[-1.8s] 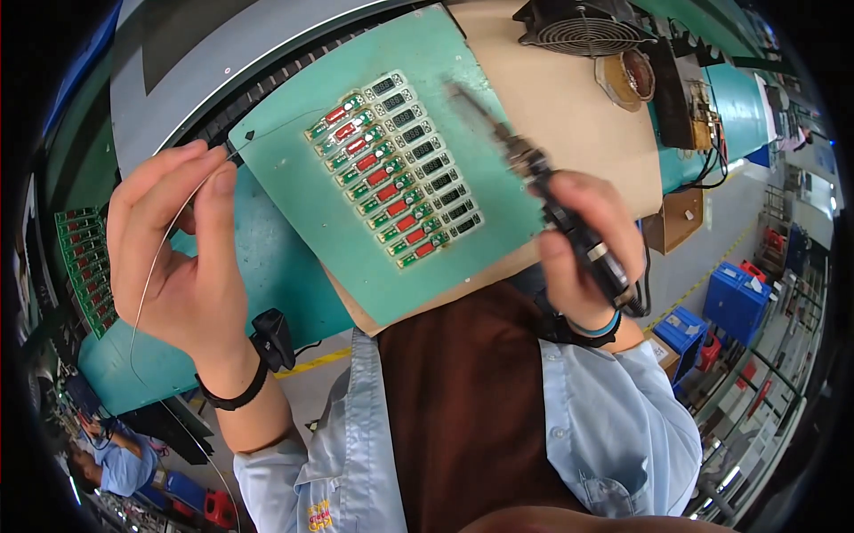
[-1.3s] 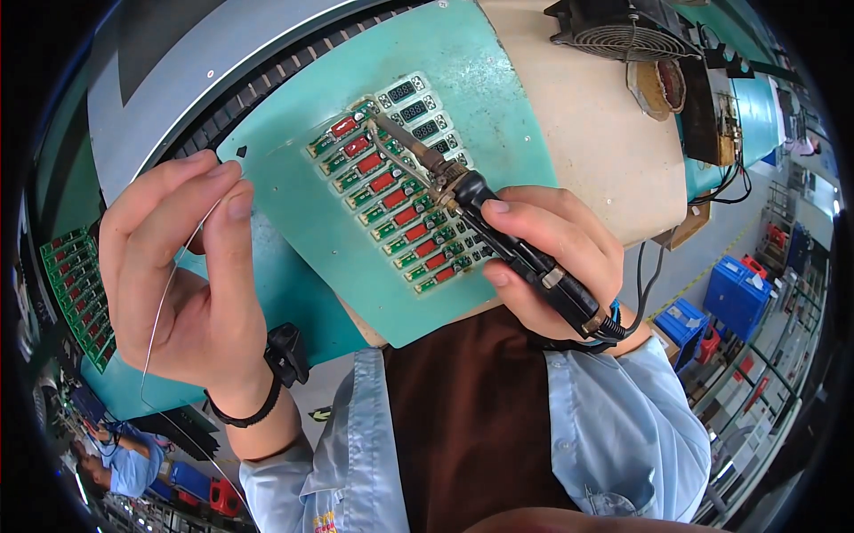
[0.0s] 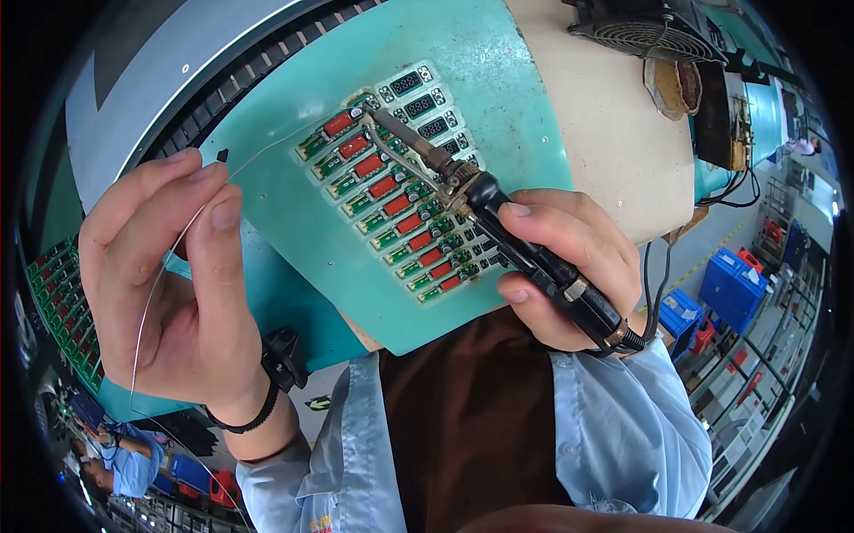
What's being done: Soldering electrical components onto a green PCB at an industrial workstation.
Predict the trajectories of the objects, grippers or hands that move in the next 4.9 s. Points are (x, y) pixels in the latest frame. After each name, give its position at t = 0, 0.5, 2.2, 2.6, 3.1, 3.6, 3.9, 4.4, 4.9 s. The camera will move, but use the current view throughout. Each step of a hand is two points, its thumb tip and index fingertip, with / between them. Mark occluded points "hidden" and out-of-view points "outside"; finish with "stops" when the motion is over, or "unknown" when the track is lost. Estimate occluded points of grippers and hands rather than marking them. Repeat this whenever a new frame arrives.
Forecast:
black soldering iron: (499, 220) (500, 220) (507, 241) (506, 243) (521, 261) (511, 259) (507, 258) (506, 260) (520, 279)
thin solder wire: (169, 256) (168, 257) hidden (201, 258) (204, 275) (213, 274) (213, 271) (215, 271) (228, 290)
right hand: (499, 280)/(507, 209) (497, 297)/(510, 210) (501, 301)/(511, 230) (500, 306)/(513, 233) (514, 316)/(527, 256) (507, 311)/(520, 255) (502, 313)/(517, 253) (498, 316)/(514, 253) (513, 324)/(527, 273)

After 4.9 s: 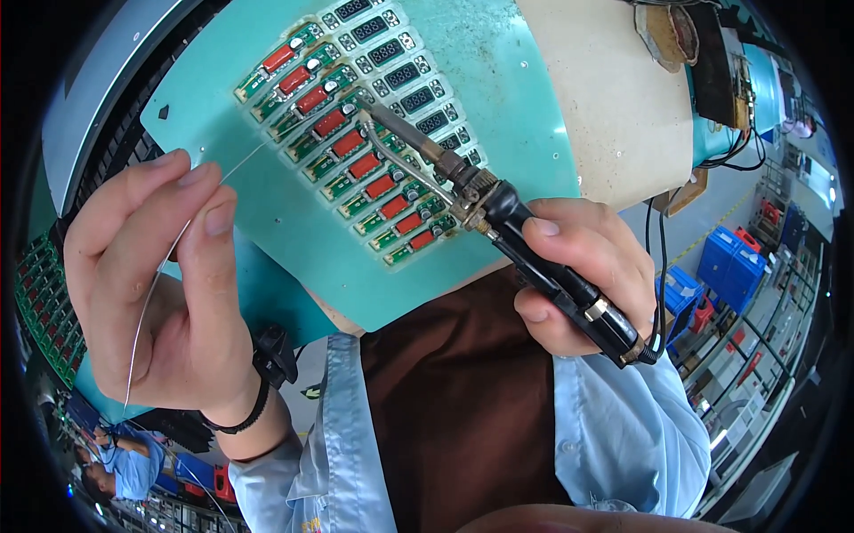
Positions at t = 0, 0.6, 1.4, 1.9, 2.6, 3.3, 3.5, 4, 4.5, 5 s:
black soldering iron: (516, 231) (511, 220) (544, 229) (709, 162) (547, 244) (542, 245) (530, 245) (528, 240) (526, 235) (546, 246)
thin solder wire: (166, 259) (174, 243) (158, 250) (161, 280) (179, 306) (178, 313) (192, 290) (207, 275) (216, 269) (210, 282)
left hand: (188, 200)/(178, 167) (210, 174)/(202, 145) (195, 181)/(189, 151) (194, 213)/(186, 186) (249, 186)/(235, 169) (243, 195)/(222, 178) (256, 190)/(239, 170) (251, 187)/(247, 161) (264, 184)/(263, 157) (255, 193)/(250, 168)
right hand: (511, 290)/(525, 220) (512, 284)/(521, 211) (534, 300)/(553, 225) (703, 171)/(718, 146) (543, 304)/(556, 244) (537, 301)/(550, 240) (530, 299)/(540, 242) unknown

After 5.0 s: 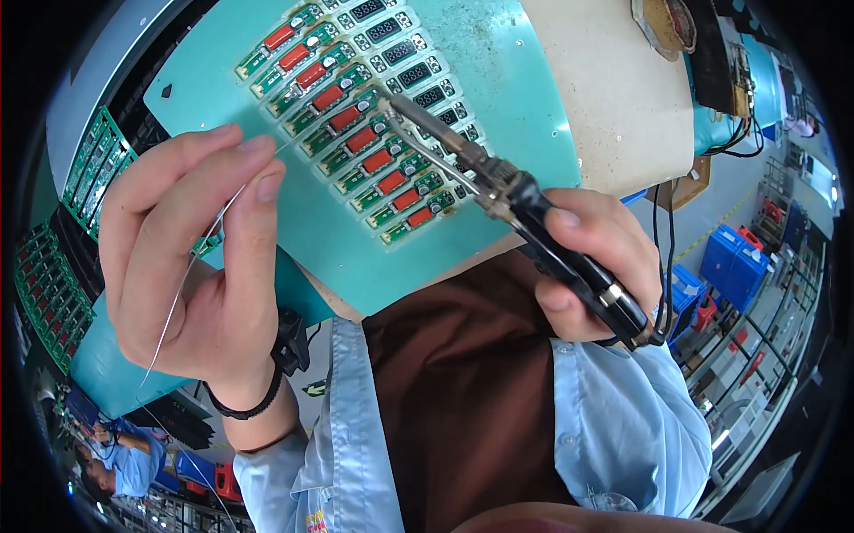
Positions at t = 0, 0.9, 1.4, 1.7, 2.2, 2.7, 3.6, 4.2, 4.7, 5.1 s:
black soldering iron: (536, 223) (526, 232) (520, 227) (518, 227) (513, 222) (531, 239) (518, 242) (538, 255) (520, 261) (516, 258)
thin solder wire: (196, 253) (213, 256) (214, 237) (221, 237) (212, 260) (212, 277) (242, 257) (228, 279) (246, 268) (254, 264)
left hand: (243, 168)/(238, 143) (256, 176)/(256, 148) (263, 166)/(265, 138) (273, 158)/(274, 131) (259, 181)/(254, 153) (257, 190)/(255, 165) (297, 172)/(305, 146) (278, 198)/(278, 174) (294, 195)/(299, 170) (307, 190)/(312, 165)
right hand: (526, 284)/(542, 213) (521, 287)/(537, 225) (516, 287)/(530, 223) (514, 289)/(529, 222) (511, 275)/(524, 216) (522, 294)/(536, 233) (516, 299)/(530, 237) (525, 309)/(542, 250) (515, 311)/(529, 256) (510, 310)/(525, 253)

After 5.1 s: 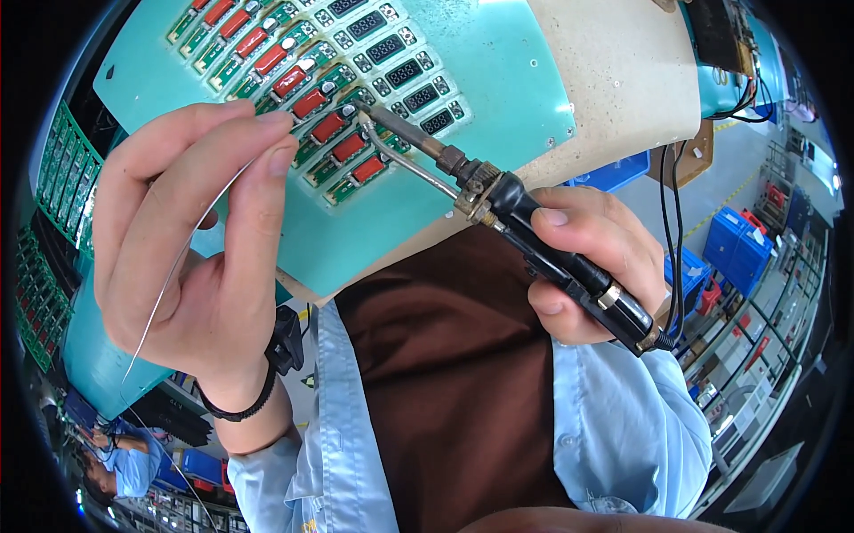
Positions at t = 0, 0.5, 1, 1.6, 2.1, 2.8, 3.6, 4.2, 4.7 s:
black soldering iron: (523, 220) (512, 228) (527, 266) (503, 259) (493, 263) (527, 276) (513, 266) (507, 271) (563, 245)
thin solder wire: (188, 239) (149, 275) (194, 342) (181, 333) (163, 324) (206, 340) (203, 319) (197, 333) (139, 349)
left hand: (253, 145)/(254, 110) (234, 151)/(231, 115) (249, 167)/(252, 137) (258, 162)/(259, 129) (245, 159)/(244, 126) (272, 163)/(274, 130) (268, 160)/(272, 132) (270, 163)/(272, 133) (217, 200)/(210, 171)
right hand: (518, 289)/(535, 211) (518, 288)/(531, 213) (529, 303)/(545, 234) (509, 295)/(524, 233) (509, 299)/(517, 237) (523, 308)/(540, 245) (510, 311)/(534, 238) (503, 322)/(527, 247) (592, 325)/(634, 206)

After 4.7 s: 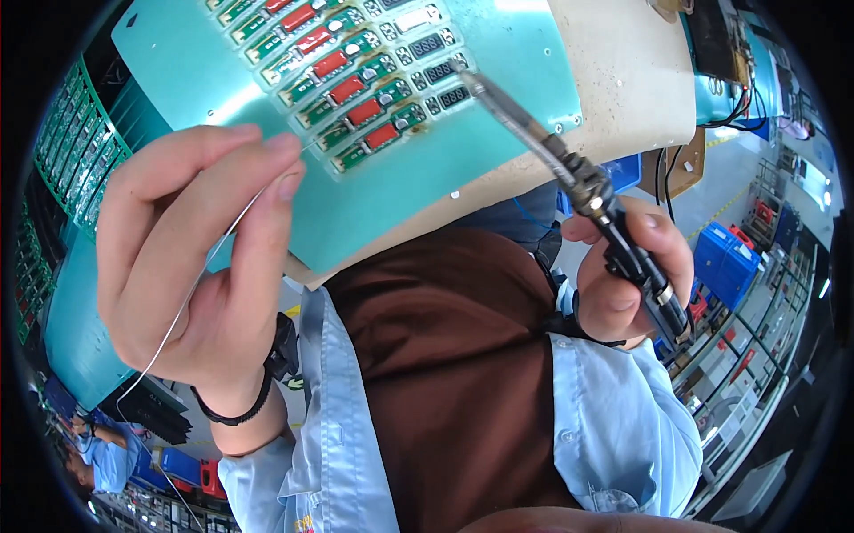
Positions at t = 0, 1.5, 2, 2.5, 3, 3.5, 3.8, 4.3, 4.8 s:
black soldering iron: (600, 213) (715, 78) (714, 50) stops
thin solder wire: (207, 261) (154, 477) (119, 344) stops
green fixture with orange hinged lid: (350, 73) (350, 73) (350, 73) (350, 73) (395, 46) (823, 232) (718, 336) (501, 19) (420, 7)
left hand: (250, 172)/(253, 138) (162, 425)/(152, 429) (293, 358)/(274, 351) (368, 366)/(314, 330) (350, 185)/(191, 143) (540, 372)/(688, 367) (556, 418)/(641, 441) (362, 270)/(377, 227) (355, 193)/(356, 150)
right hand: (603, 310)/(637, 203) (707, 95)/(701, 69) (689, 53)/(669, 22) (652, 64)/(618, 7) (616, 70)/outside (763, 190)/(773, 99) (807, 292)/(795, 179) (714, 112)/(661, 7) (592, 34)/outside

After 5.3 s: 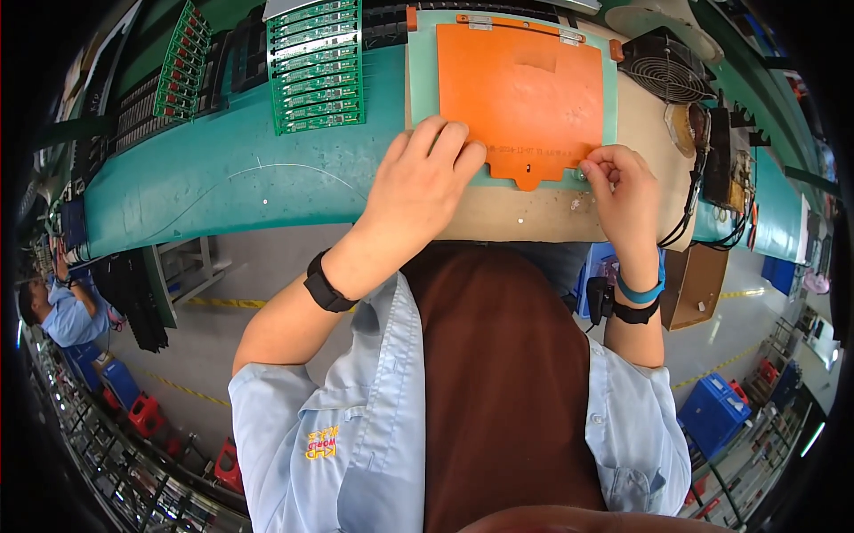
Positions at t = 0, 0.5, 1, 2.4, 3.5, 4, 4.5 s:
green PCB panel with red capacitors: hidden hidden hidden (523, 92) (597, 74) outside outside
left hand: (456, 168)/(469, 152) (457, 173)/(457, 156) (456, 205)/(465, 151) outside outside outside outside
right hand: (589, 166)/(597, 154) (574, 179)/(580, 167) (605, 178)/(613, 145) (540, 134)/(534, 97) (648, 107)/(624, 80) (643, 150)/(623, 107) (637, 193)/(630, 161)

